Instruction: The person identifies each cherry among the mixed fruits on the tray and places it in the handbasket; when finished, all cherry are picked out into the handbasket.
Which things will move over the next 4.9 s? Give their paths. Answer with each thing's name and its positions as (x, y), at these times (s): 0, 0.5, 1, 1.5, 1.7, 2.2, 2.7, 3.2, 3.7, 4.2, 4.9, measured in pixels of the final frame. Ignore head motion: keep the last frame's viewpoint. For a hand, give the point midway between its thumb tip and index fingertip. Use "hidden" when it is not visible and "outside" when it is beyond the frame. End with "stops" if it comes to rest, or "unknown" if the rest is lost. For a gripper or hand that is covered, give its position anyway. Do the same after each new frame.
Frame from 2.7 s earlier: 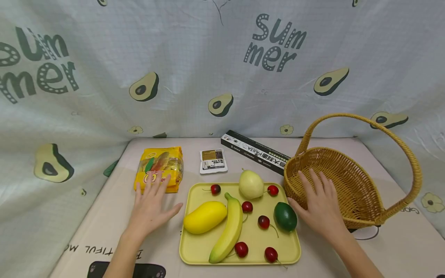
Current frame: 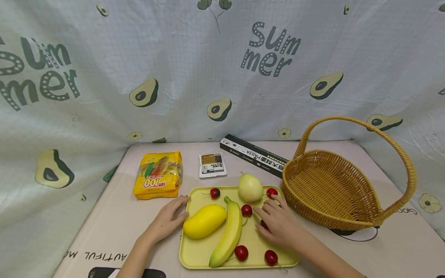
dark red cherry: (264, 224) (263, 226) (265, 225) (265, 226) (265, 226) (264, 225) (262, 224) (263, 221) (264, 217) (270, 208) (288, 192)
right hand: (251, 216) (253, 223) (256, 225) (258, 225) (258, 226) (258, 225) (256, 223) (256, 221) (258, 217) (261, 207) (281, 192)

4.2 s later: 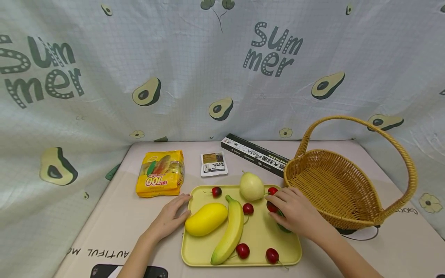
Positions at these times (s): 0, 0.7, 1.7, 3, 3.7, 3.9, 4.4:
dark red cherry: (272, 206) (290, 190) (308, 179) (309, 187) (308, 188) (306, 190) (306, 191)
right hand: (262, 206) (283, 191) (302, 179) (304, 190) stops

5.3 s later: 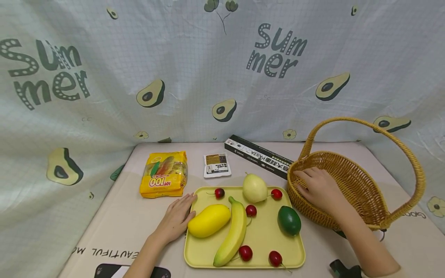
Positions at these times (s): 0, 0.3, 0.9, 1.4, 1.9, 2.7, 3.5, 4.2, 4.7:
red cherry: (251, 211) (251, 211) (251, 211) (251, 211) (251, 212) (251, 213) (253, 213) (254, 210) (262, 197)
right hand: (292, 180) (278, 180) (255, 195) (246, 207) (244, 210) (248, 213) (247, 213) (249, 211) (257, 198)

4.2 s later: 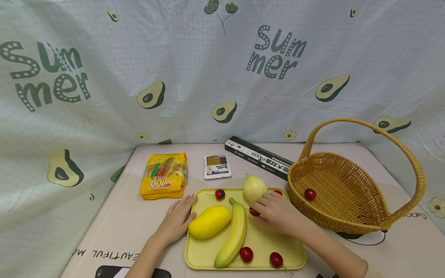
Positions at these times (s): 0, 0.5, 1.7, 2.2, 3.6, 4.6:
red cherry: (254, 211) (263, 198) (307, 177) (308, 181) (304, 184) (303, 186)
right hand: (249, 212) (257, 199) (302, 178) (303, 182) (301, 185) (302, 180)

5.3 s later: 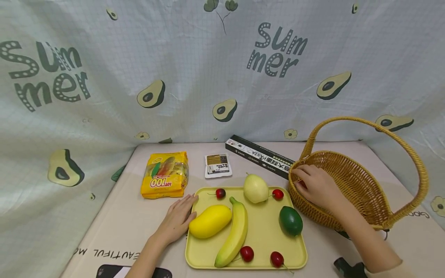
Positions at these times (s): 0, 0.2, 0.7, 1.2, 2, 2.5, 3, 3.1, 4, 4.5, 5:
right hand: (290, 178) (282, 180) (263, 199) (249, 225) (240, 253) (240, 259) stops

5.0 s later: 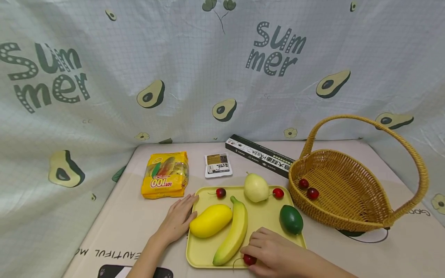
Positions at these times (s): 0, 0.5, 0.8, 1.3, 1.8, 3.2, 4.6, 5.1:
red cherry: (250, 259) (250, 253) (251, 246) (258, 230) (275, 206) (318, 183) (315, 186) (315, 187)
right hand: (240, 260) (242, 255) (244, 249) (251, 231) (267, 206) (313, 184) (312, 188) (312, 188)

